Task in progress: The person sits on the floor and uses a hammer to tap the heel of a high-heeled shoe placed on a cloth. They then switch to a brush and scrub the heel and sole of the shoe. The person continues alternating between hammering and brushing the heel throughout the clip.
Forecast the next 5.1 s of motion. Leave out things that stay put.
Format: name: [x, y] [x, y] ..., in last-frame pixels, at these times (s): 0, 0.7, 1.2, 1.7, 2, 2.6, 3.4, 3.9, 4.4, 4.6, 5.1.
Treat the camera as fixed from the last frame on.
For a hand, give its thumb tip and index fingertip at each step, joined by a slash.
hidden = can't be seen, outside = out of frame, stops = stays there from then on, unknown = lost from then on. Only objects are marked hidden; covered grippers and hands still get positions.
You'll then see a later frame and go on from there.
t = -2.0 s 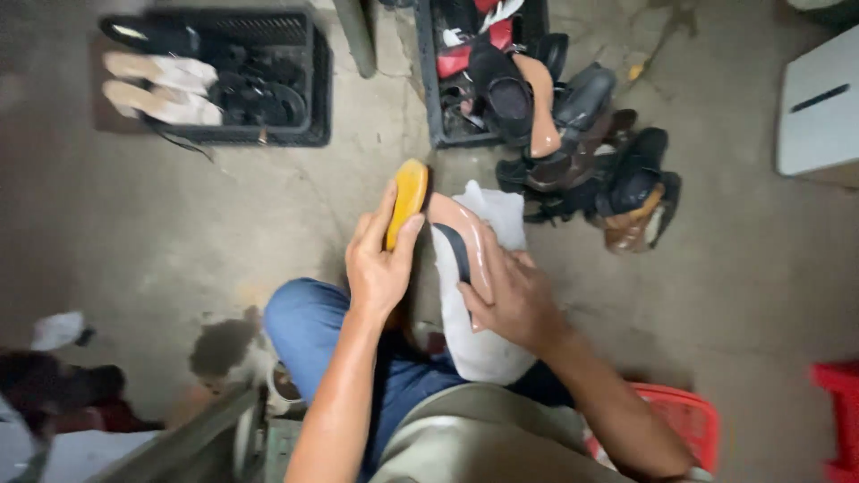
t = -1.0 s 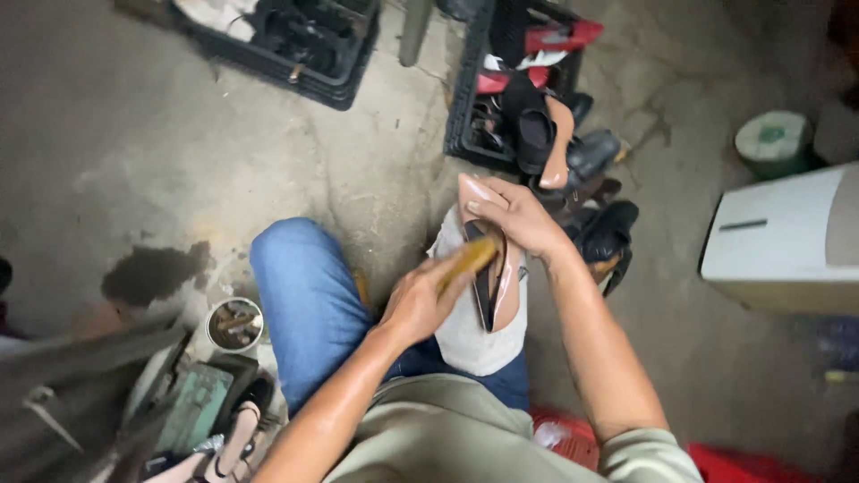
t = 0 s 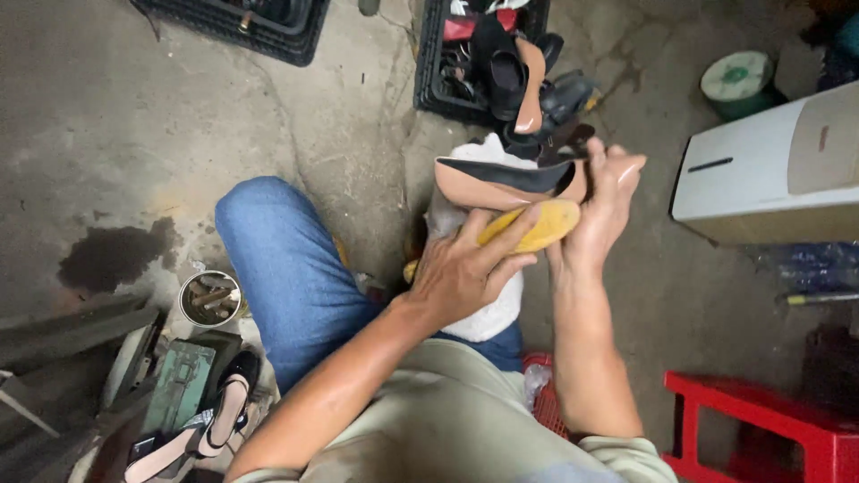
beige patent high-heeled shoe: [523, 184] [504, 165] [442, 222] [440, 220] [450, 189] [416, 183] [435, 177] [457, 186] [421, 199] [430, 205] [431, 202]
yellow shoe brush: [529, 227] [391, 109] [464, 164] [258, 177] [136, 297] [196, 326] [185, 312] stops
rubber mallet with wooden handle: hidden hidden hidden hidden hidden hidden [286, 339] [290, 337] [223, 316] [206, 258] [345, 154]
left hand: [510, 245]/[514, 218] [390, 140]/[373, 99] [451, 187]/[442, 152] [285, 215]/[224, 189] [166, 322]/[140, 321] [203, 331]/[213, 334] [313, 343]/[294, 332] [311, 339]/[287, 342] [238, 327]/[237, 330] [239, 273]/[244, 278] [370, 179]/[375, 197]
right hand: [604, 155]/[619, 152] [590, 148]/[608, 128] [498, 211]/[492, 200] [489, 217]/[506, 193] [486, 211]/[495, 177] [401, 216]/[414, 172] [422, 212]/[433, 171] [435, 214]/[448, 172] [421, 195]/[437, 159] [451, 195]/[456, 158] [475, 191]/[483, 157]

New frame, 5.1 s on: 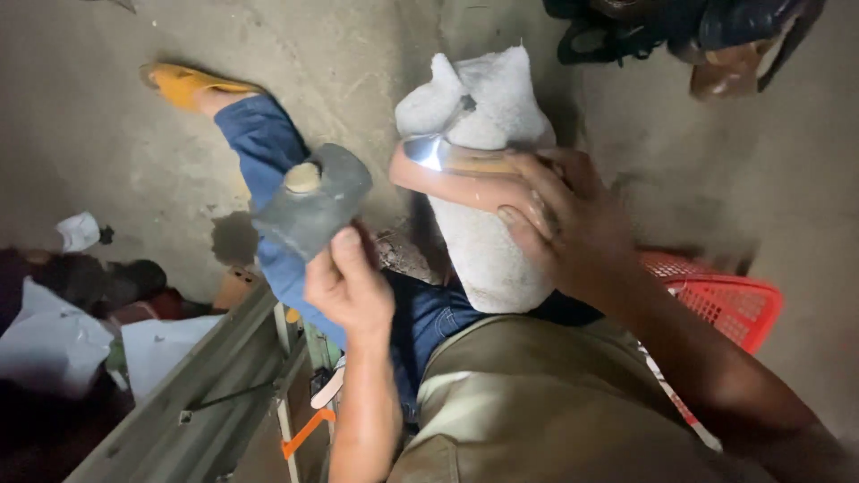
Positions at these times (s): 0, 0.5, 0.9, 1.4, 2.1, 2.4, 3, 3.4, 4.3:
beige patent high-heeled shoe: [470, 174] [437, 154] [449, 158] [458, 165] [471, 164] [471, 164] [468, 149] [471, 113] [490, 91]
rubber mallet with wooden handle: [315, 208] [324, 255] [361, 213] [413, 205] [431, 194] [495, 260] [418, 268] [353, 223] [377, 213]
left hand: [359, 226]/[374, 243] [381, 237]/[399, 263] [390, 240]/[396, 249] [414, 233]/[413, 226] [433, 232]/[428, 241] [472, 275]/[462, 243] [408, 305]/[392, 279] [382, 268]/[384, 293] [369, 260]/[383, 271]
right hand: [502, 212]/[505, 154] [464, 189]/[471, 132] [478, 206]/[515, 104] [483, 210]/[512, 109] [516, 307]/[497, 274] [428, 134]/[347, 79] [334, 125]/[332, 125] [431, 9]/outside [547, 49]/[545, 45]

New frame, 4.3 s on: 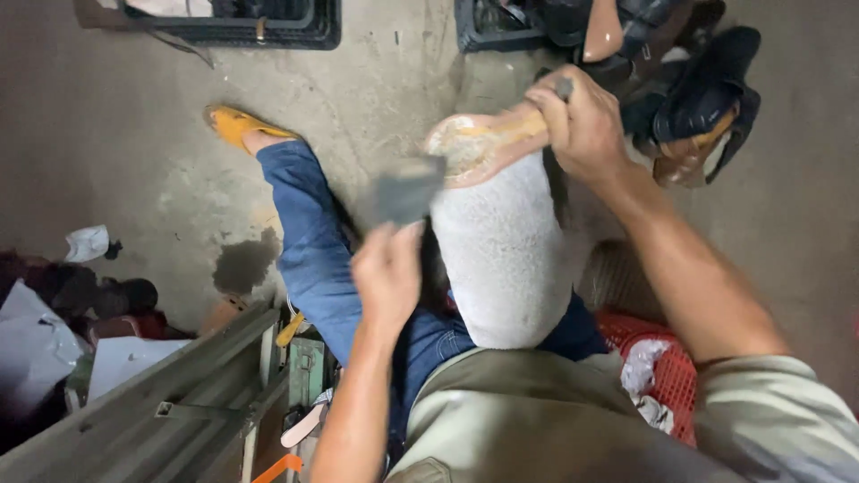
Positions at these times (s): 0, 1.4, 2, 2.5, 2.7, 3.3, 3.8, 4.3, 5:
beige patent high-heeled shoe: [494, 141] [468, 154] [470, 151] [468, 155] [462, 152] [467, 160] [467, 161] [494, 213] [503, 217]
rubber mallet with wooden handle: [403, 199] [417, 191] [435, 209] [430, 225] [421, 227] [442, 216] [443, 195] [371, 200] [423, 180]
left hand: [390, 237]/[400, 250] [411, 224]/[409, 204] [428, 251]/[425, 259] [434, 253]/[442, 269] [432, 259]/[439, 280] [427, 248]/[439, 260] [435, 226]/[439, 233] [386, 230]/[404, 268] [422, 203]/[420, 220]
right hand: [541, 91]/[540, 91] [477, 209]/[495, 136] [477, 215]/[505, 134] [479, 232]/[507, 136] [477, 233]/[504, 136] [483, 236]/[506, 145] [484, 240]/[503, 147] [534, 265]/[529, 189] [523, 255]/[537, 189]

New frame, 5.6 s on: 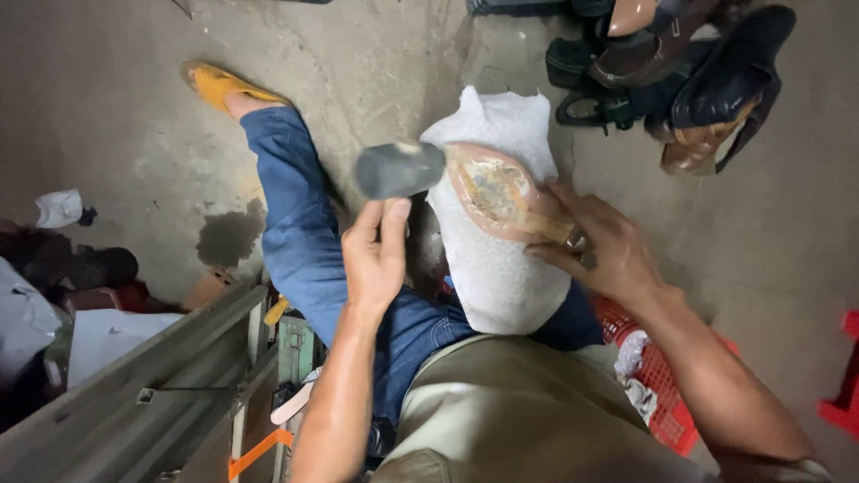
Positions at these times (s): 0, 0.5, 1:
beige patent high-heeled shoe: [510, 201] [484, 173] [479, 176]
rubber mallet with wooden handle: [399, 173] [404, 172] [375, 207]
left hand: [399, 202]/[409, 221] [412, 206]/[416, 219] [394, 237]/[401, 248]
right hand: [528, 245]/[546, 178] [509, 224]/[518, 155] [496, 228]/[506, 153]

